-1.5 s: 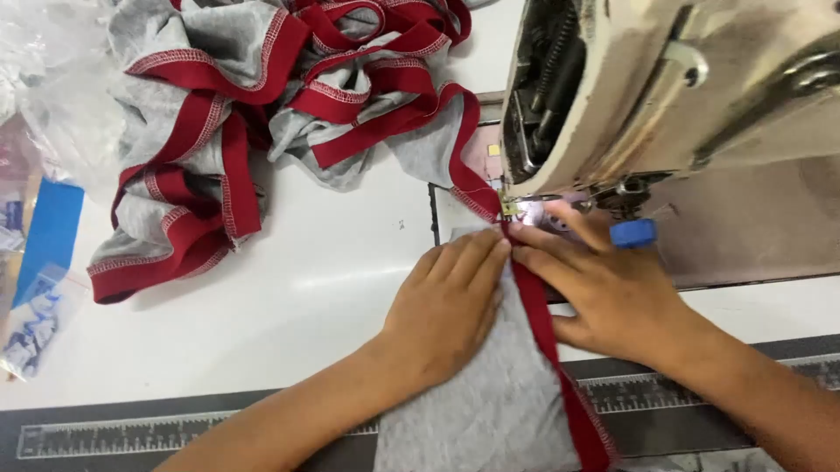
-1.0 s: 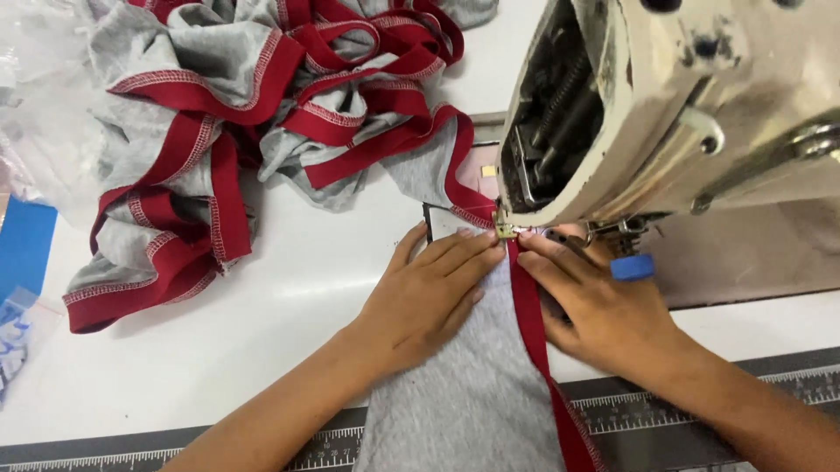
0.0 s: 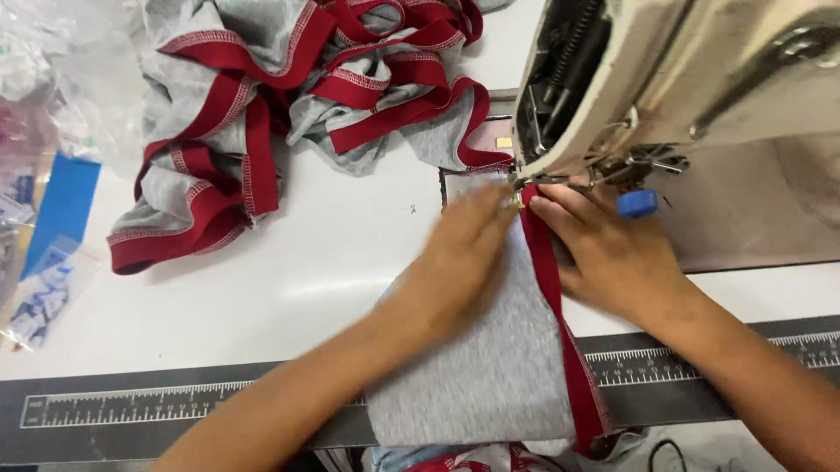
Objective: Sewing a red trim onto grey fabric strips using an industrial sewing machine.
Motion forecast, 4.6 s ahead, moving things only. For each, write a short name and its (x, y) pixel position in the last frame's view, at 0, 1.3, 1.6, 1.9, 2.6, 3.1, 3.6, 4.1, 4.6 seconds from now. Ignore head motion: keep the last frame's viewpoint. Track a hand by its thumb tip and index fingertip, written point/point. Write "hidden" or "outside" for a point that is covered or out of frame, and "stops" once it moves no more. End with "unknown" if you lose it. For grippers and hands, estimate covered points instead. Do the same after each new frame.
grey fabric piece with red trim: (486, 344) (491, 301) (481, 277) (474, 235) (460, 160) (446, 118) (428, 96) (435, 91) (457, 110)
grey fabric piece with red trim: hidden hidden hidden (575, 342) (575, 342) (575, 342) (563, 328) (570, 343) (586, 367)
left hand: (490, 241)/(513, 204) (492, 238)/(502, 188) (480, 213)/(494, 168) (472, 176)/(487, 123) (450, 106)/(474, 53) (427, 46)/(456, 6) (410, 23)/outside (405, 22)/outside (513, 211)/(532, 198)
right hand: (544, 256)/(537, 199) (561, 262)/(533, 253) (558, 259)/(533, 248) (554, 262)/(534, 249) (572, 240)/(532, 232) (526, 268)/(529, 232) (551, 241)/(526, 232) (558, 244)/(529, 237) (532, 289)/(527, 278)

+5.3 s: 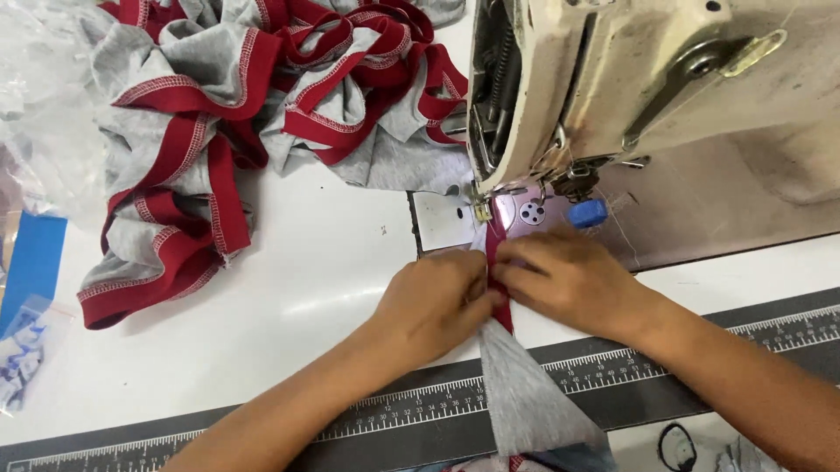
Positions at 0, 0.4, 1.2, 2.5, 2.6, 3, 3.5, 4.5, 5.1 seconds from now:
grey fabric piece with red trim: (528, 393) (528, 396) (451, 385) (456, 365) (456, 364) (456, 360) (461, 351) (458, 347) (455, 336)
left hand: (493, 297)/(475, 297) (480, 317)/(509, 295) (428, 463)/(423, 461) (444, 263)/(462, 241) (444, 260)/(461, 239) (446, 256)/(460, 230) (442, 250)/(457, 226) (458, 270)/(449, 215) (436, 249)/(436, 194)
right hand: (500, 280)/(501, 273) (513, 290)/(504, 275) (525, 289)/(530, 290) (512, 288)/(500, 266) (514, 286)/(502, 266) (520, 279)/(507, 264) (525, 255)/(502, 229) (507, 265)/(500, 223) (509, 246)/(501, 204)

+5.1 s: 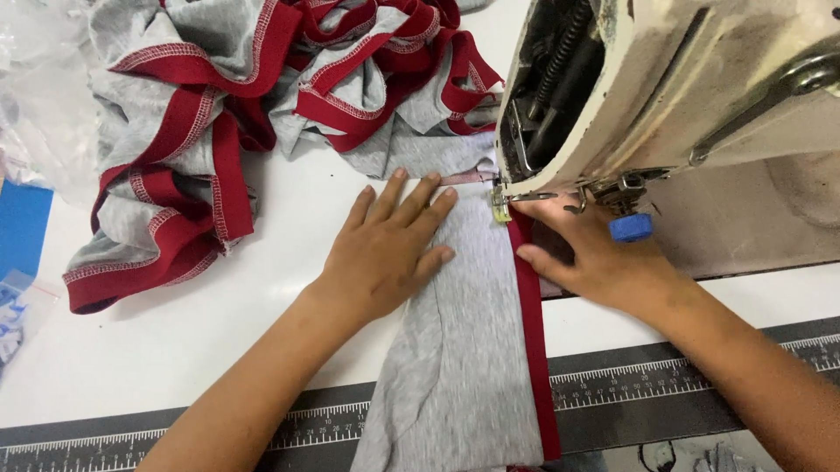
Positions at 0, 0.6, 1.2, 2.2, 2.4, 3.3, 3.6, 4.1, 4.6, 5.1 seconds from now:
grey fabric piece with red trim: (466, 341) (485, 396) (469, 361) (455, 315) (448, 313) (474, 292) (464, 283) (455, 287) (454, 281) (439, 263)
left hand: (448, 249)/(450, 191) (484, 285)/(502, 253) (518, 377)/(509, 261) (482, 328)/(470, 188) (469, 302)/(463, 176) (534, 376)/(538, 294) (521, 356)/(532, 277) (473, 301)/(498, 233) (463, 251)/(473, 205) (515, 297)/(484, 215)
right hand: (523, 250)/(516, 205) (527, 322)/(520, 312) (548, 326)/(530, 297) (535, 263)/(516, 248) (531, 248)/(522, 244) (574, 372)/(600, 378) (567, 353)/(585, 357) (550, 304)/(543, 303) (546, 269)/(535, 268) (546, 376)/(539, 362)

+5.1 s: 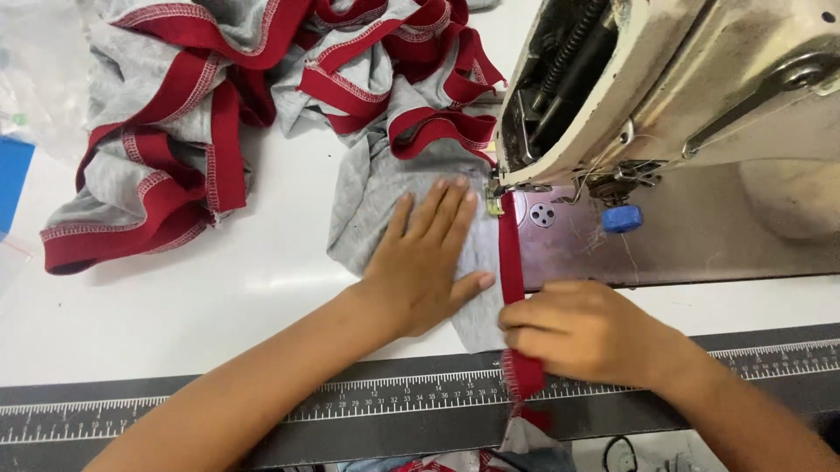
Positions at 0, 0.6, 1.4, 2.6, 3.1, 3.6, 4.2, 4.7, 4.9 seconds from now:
grey fabric piece with red trim: (427, 229) (441, 206) (452, 131) (421, 179) stops
grey fabric piece with red trim: (532, 439) (532, 439) (538, 370) (534, 388) (543, 384) (515, 379) (532, 394) (451, 393) (444, 367)
left hand: (494, 279)/(470, 200) (483, 242)/(462, 174) (473, 152)/(441, 117) (531, 385)/(543, 386) (498, 333)/(501, 350) (465, 337)/(476, 304) (544, 433)/(536, 439) (400, 455)/(388, 459) (493, 453)/(500, 419)
right hand: (518, 350)/(513, 339) (555, 300)/(532, 304) (520, 261)/(518, 260) (543, 295)/(524, 265) (548, 338)/(521, 279) (545, 326)/(541, 279) (531, 308)/(531, 291) (523, 308)/(528, 286) (515, 316)/(513, 282)

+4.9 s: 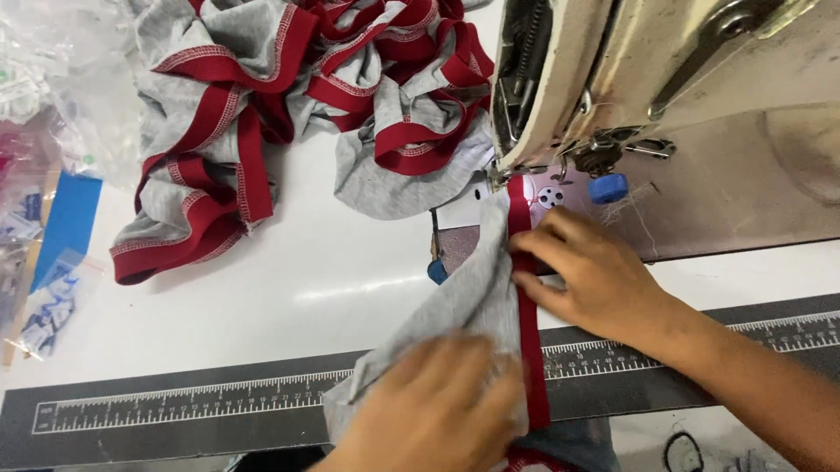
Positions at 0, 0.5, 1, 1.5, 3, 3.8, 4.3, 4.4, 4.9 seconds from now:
grey fabric piece with red trim: (453, 334) (469, 336) (479, 353) (478, 346) (459, 343) (449, 338) (476, 354) (489, 348) (512, 331)
left hand: (494, 402)/(497, 370) (465, 236)/(470, 226) (486, 256)/(499, 236) (486, 250)/(495, 218) (511, 266)/(527, 237) (494, 298)/(494, 239) (509, 341)/(513, 265) (507, 351)/(511, 271) (511, 359)/(506, 282)
right hand: (520, 285)/(516, 253) (543, 293)/(540, 290) (525, 275)/(518, 245) (531, 251)/(524, 227) (543, 323)/(534, 317) (513, 346)/(510, 314) (578, 443)/(548, 375) (604, 425)/(563, 381) (655, 427)/(602, 375)

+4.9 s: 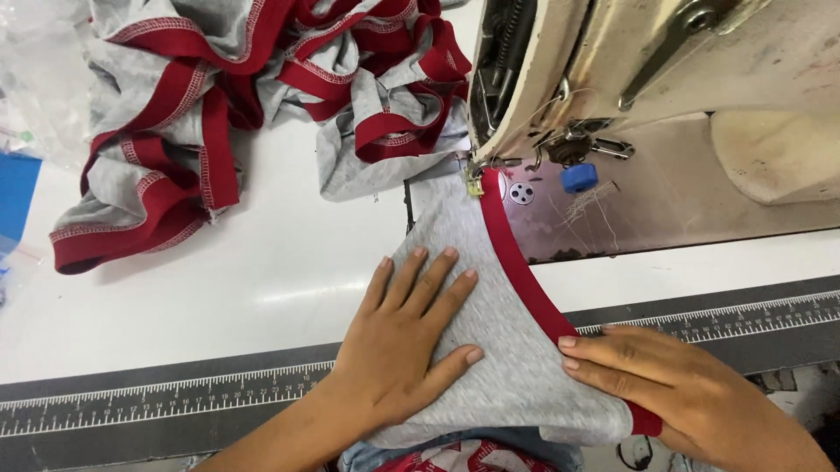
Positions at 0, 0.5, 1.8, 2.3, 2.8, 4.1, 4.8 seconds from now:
grey fabric piece with red trim: (479, 321) (469, 309) (422, 221) (401, 210) (388, 210) (403, 143) (400, 112)
grey fabric piece with red trim: hidden hidden (527, 377) (527, 377) (527, 377) (530, 335) (531, 333)
left hand: (479, 348)/(474, 272) (463, 313)/(463, 241) (404, 160)/(406, 126) (471, 215)/(457, 190) (481, 254)/(439, 182) (440, 151)/(448, 116) (432, 141)/(434, 112)
right hand: (613, 410)/(565, 362) (628, 335)/(541, 321) (500, 253)/(479, 228) (506, 289)/(483, 267) (524, 318)/(499, 281) (507, 248)/(477, 241) (517, 253)/(482, 249)

